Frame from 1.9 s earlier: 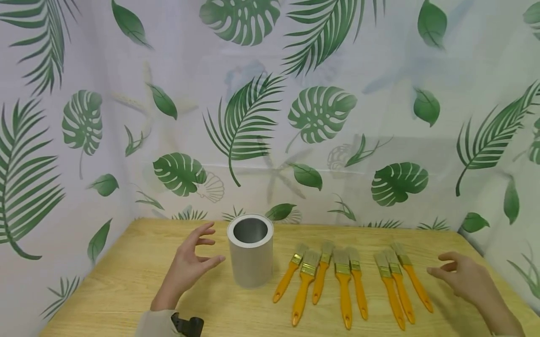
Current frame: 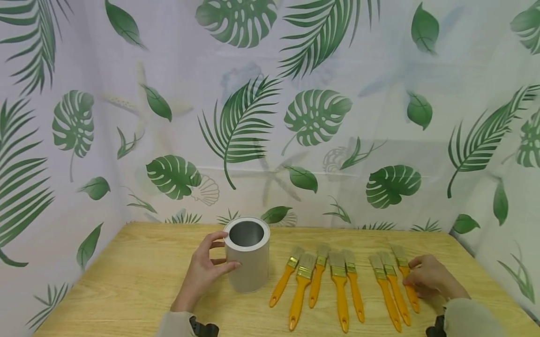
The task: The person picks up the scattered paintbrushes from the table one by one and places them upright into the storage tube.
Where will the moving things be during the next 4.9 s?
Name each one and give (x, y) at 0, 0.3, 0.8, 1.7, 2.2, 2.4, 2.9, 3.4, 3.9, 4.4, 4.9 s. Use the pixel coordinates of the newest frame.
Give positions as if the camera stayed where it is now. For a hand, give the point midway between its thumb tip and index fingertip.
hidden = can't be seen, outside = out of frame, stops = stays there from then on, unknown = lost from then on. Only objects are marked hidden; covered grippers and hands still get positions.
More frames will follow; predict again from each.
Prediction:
narrow paintbrush with orange handle: (407, 278) (409, 276) (402, 264) (362, 246) (344, 232) (336, 230) (316, 220) (301, 215) (285, 212) (247, 236) (247, 236)
right hand: (403, 265) (405, 262) (401, 251) (366, 234) (354, 224) (346, 221) (328, 214) (313, 209) (296, 207) (285, 215) (308, 225)

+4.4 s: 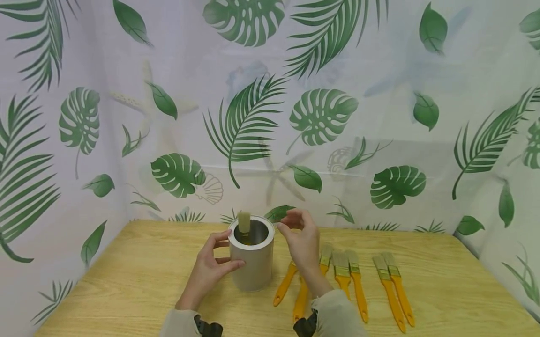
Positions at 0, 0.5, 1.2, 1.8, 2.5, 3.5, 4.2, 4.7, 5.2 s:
narrow paintbrush with orange handle: (399, 287) (399, 287) (399, 287) (399, 287) (399, 287) (401, 283) (388, 270) (371, 263) (354, 257)
right hand: (290, 214) (313, 225) (348, 236) (385, 249) (400, 263) (398, 267) (389, 253) (374, 247) (360, 241)

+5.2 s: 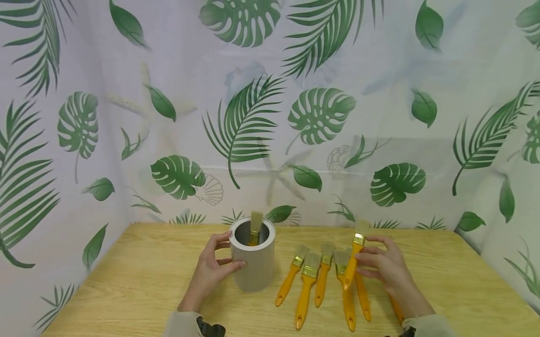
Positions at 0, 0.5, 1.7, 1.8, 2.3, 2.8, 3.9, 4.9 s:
narrow paintbrush with orange handle: (354, 255) (340, 245) (312, 221) (309, 219) (296, 212) (266, 222) (247, 234) (247, 234)
right hand: (361, 240) (348, 230) (324, 213) (321, 211) (309, 206) (281, 211) (338, 233) (385, 251)

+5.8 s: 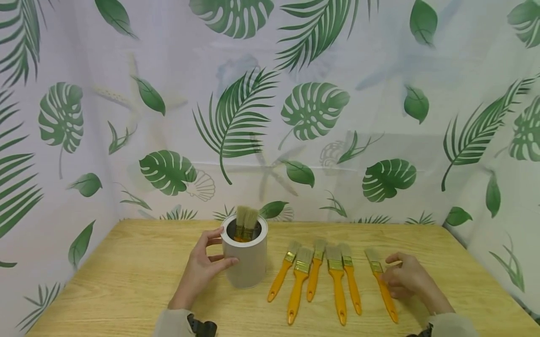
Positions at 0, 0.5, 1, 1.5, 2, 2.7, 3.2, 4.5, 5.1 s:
narrow paintbrush with orange handle: (381, 283) (380, 282) (378, 279) (377, 271) (367, 261) (349, 246) (332, 237) (298, 217) (285, 212)
right hand: (382, 261) (380, 265) (378, 261) (379, 249) (371, 243) (357, 232) (343, 226) (314, 209) (300, 204)

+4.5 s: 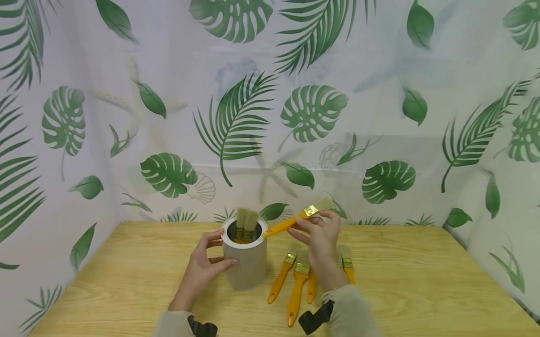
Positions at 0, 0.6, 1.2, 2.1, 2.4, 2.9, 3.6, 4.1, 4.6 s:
narrow paintbrush with orange handle: (298, 218) (284, 214) (253, 229) hidden hidden hidden hidden hidden hidden
right hand: (313, 211) (299, 206) (282, 213) (323, 225) (334, 232) (350, 241) (357, 249) (354, 255) (352, 262)

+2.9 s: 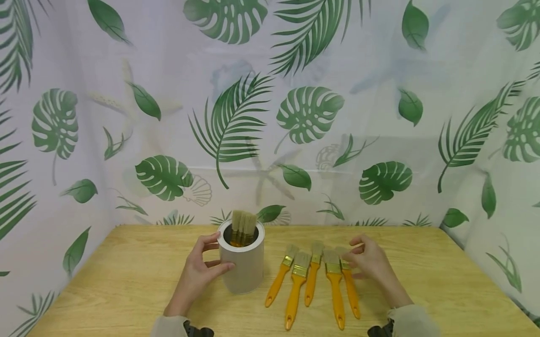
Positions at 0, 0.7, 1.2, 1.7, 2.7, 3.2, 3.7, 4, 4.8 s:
narrow paintbrush with orange handle: (349, 282) (349, 282) (349, 282) (349, 280) (352, 280) (348, 266) (343, 255) (339, 247) (329, 230)
right hand: (347, 243) (354, 251) (352, 256) (350, 263) (352, 260) (351, 248) (349, 240) (345, 233) (339, 221)

